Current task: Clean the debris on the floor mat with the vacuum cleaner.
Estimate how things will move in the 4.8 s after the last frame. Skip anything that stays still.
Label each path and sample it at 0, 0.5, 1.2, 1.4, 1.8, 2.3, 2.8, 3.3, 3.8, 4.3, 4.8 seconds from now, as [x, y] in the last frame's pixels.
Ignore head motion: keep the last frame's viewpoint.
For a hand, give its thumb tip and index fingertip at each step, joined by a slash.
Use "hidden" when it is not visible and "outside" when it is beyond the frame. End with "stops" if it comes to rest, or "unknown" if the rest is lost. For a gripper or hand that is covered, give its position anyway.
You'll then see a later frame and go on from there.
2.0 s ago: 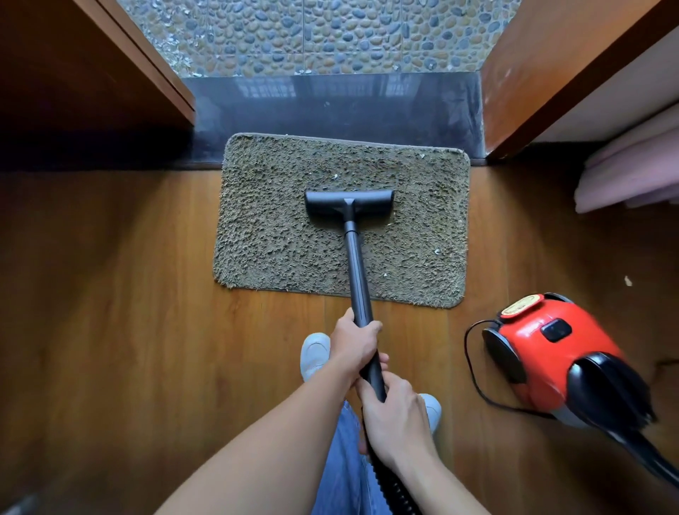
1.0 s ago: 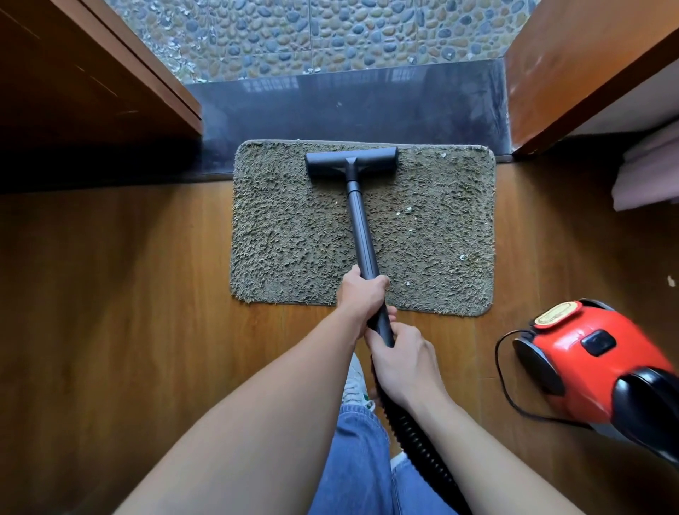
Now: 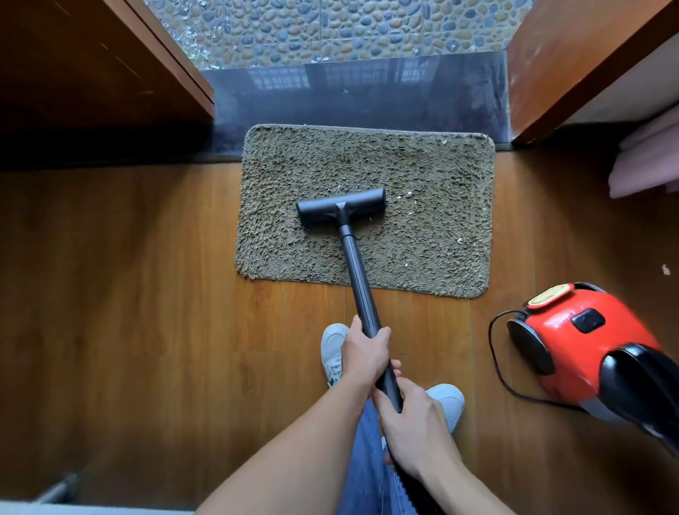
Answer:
black vacuum wand with floor nozzle: [359, 279] [340, 223] [353, 280] [384, 315] [397, 279] [407, 211] [391, 271] [388, 285] [405, 227] [411, 278] [405, 255]
left hand: [386, 332]/[371, 320] [364, 274]/[356, 275] [368, 338]/[359, 337] [389, 376]/[380, 374] [396, 337]/[387, 330] [396, 271]/[393, 263] [384, 336]/[381, 327] [380, 349]/[377, 342] [393, 279]/[390, 272] [402, 339]/[398, 331] [398, 313]/[392, 305]
right hand: [374, 386]/[382, 407] [342, 313]/[354, 336] [343, 386]/[345, 414] [357, 426]/[358, 453] [372, 374]/[360, 400] [368, 281]/[359, 310] [358, 373]/[352, 395] [350, 388]/[352, 399] [368, 303]/[360, 315] [379, 375]/[373, 396] [371, 343]/[363, 366]

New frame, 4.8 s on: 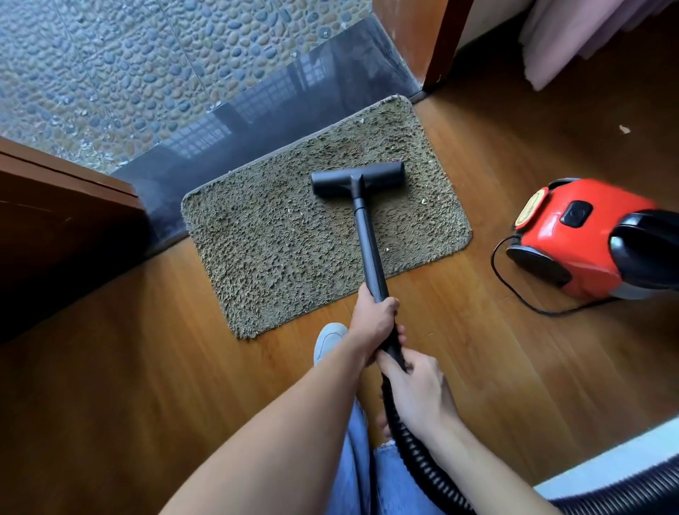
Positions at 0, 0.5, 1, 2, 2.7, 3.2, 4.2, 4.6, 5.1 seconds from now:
black vacuum wand with floor nozzle: [368, 247] [358, 218] [366, 230] [363, 184] [357, 268] [347, 220] [357, 233] [348, 241] [341, 270]
left hand: [392, 304]/[383, 300] [382, 273]/[373, 270] [388, 293]/[379, 287] [388, 242]/[380, 240] [390, 335]/[384, 332] [370, 283]/[364, 275] [380, 294]/[373, 287] [373, 303]/[367, 296] [369, 337]/[362, 328]
right hand: [376, 351]/[380, 378] [364, 313]/[371, 341] [370, 336]/[369, 361] [359, 291]/[367, 294] [376, 391]/[373, 395] [343, 326]/[344, 338] [356, 339]/[357, 357] [348, 350]/[351, 369] [344, 388]/[348, 410]

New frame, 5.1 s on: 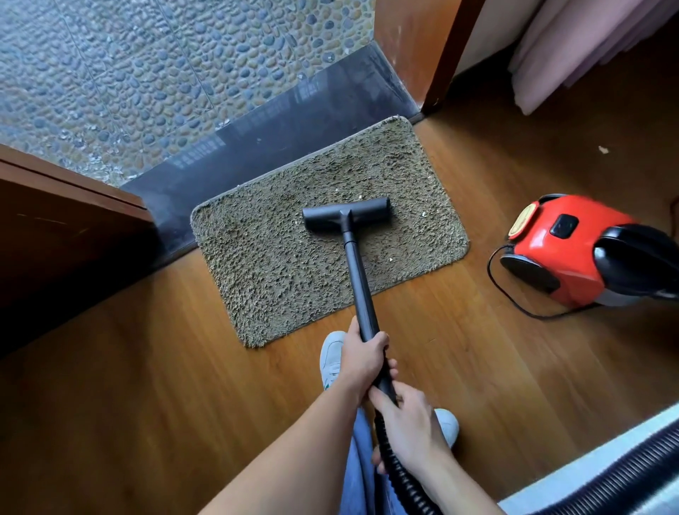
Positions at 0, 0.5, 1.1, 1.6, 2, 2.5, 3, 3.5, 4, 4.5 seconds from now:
black vacuum wand with floor nozzle: [359, 279] [338, 221] [335, 228] [403, 262] [447, 304] [453, 260] [450, 251] [434, 319] [420, 299] [409, 321]
left hand: [384, 342]/[377, 334] [362, 278]/[357, 271] [361, 287]/[356, 281] [413, 327]/[407, 317] [453, 379]/[447, 370] [453, 325]/[448, 317] [448, 310]/[442, 304] [450, 392]/[445, 388] [430, 359]/[425, 357] [428, 394]/[423, 392]
right hand: [368, 388]/[371, 407] [341, 315]/[346, 333] [342, 322]/[348, 341] [392, 364]/[387, 387] [442, 425]/[435, 443] [446, 362]/[438, 377] [440, 346]/[434, 365] [449, 450]/[444, 465] [426, 413]/[424, 431] [414, 454]/[413, 460]

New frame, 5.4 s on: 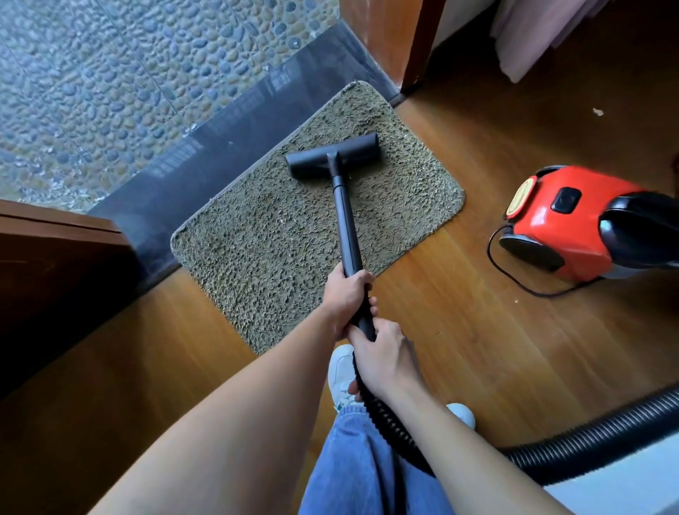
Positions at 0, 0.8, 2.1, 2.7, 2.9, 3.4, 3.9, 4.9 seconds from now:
black vacuum wand with floor nozzle: [346, 222] [339, 229] [403, 227] [370, 267] [360, 278] [307, 257] [356, 280] [360, 288]
left hand: [369, 279]/[364, 276] [367, 290]/[358, 288] [451, 273]/[440, 274] [436, 296]/[425, 294] [426, 311]/[414, 308] [362, 287]/[355, 285] [425, 314]/[405, 308] [432, 320]/[408, 314]
right hand: [351, 328]/[354, 346] [354, 336]/[356, 358] [483, 319]/[496, 337] [473, 340]/[488, 355] [459, 364]/[472, 379] [381, 336]/[399, 349] [457, 370]/[475, 387] [467, 379]/[482, 395]

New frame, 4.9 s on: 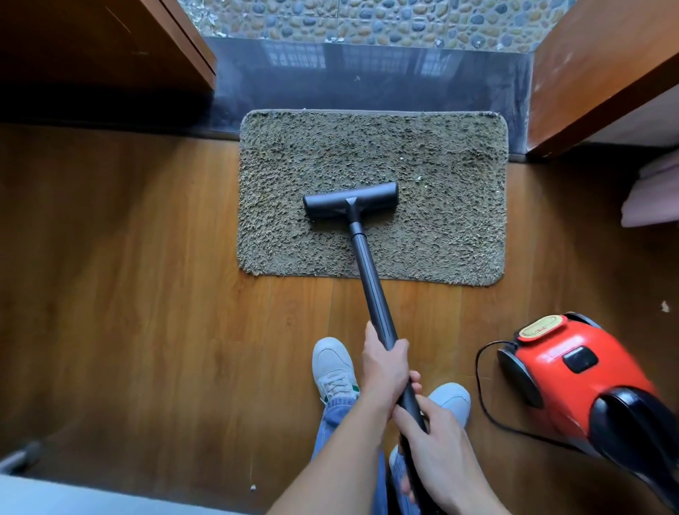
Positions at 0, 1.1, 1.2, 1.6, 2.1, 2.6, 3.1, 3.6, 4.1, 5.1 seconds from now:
black vacuum wand with floor nozzle: [368, 273] [440, 247] [444, 231] [447, 260] [445, 257] [435, 244] [432, 238] [432, 247] [449, 252] [454, 239]
left hand: [400, 345]/[384, 325] [443, 316]/[430, 304] [443, 294]/[436, 289] [452, 336]/[444, 326] [450, 325]/[443, 319] [440, 316]/[434, 309] [437, 304]/[431, 299] [441, 320]/[432, 309] [452, 314]/[444, 308] [461, 296]/[451, 292]
right hand: [393, 408]/[393, 429] [438, 361]/[432, 381] [434, 337]/[433, 360] [448, 385]/[444, 406] [445, 376]/[443, 397] [430, 363]/[428, 383] [428, 350]/[427, 370] [440, 367]/[436, 386] [445, 364]/[446, 387] [454, 348]/[455, 370]

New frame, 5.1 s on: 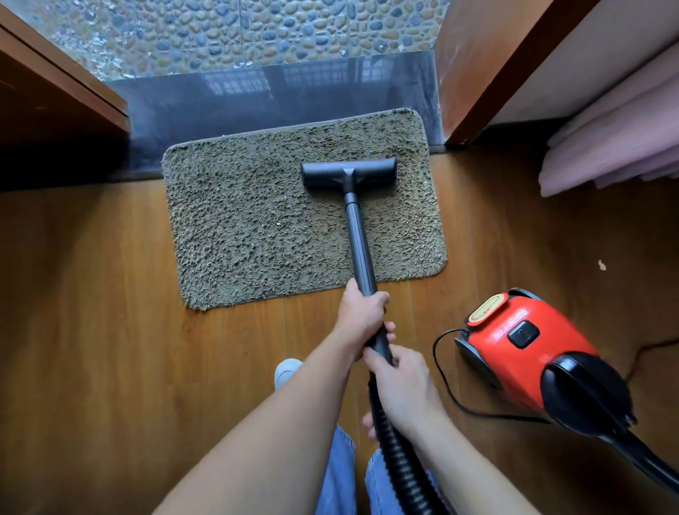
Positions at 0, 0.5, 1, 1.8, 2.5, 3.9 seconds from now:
black vacuum wand with floor nozzle: [359, 242] [359, 277] [357, 252] [338, 314] [264, 270] [279, 262]
left hand: [382, 296]/[374, 294] [388, 345]/[379, 338] [381, 305]/[373, 301] [376, 375]/[366, 372] [307, 316]/[299, 316] [326, 309]/[319, 312]
right hand: [367, 353]/[369, 375] [372, 411]/[381, 437] [367, 364]/[372, 389] [360, 451]/[365, 476] [286, 380]/[295, 400] [319, 371]/[328, 388]

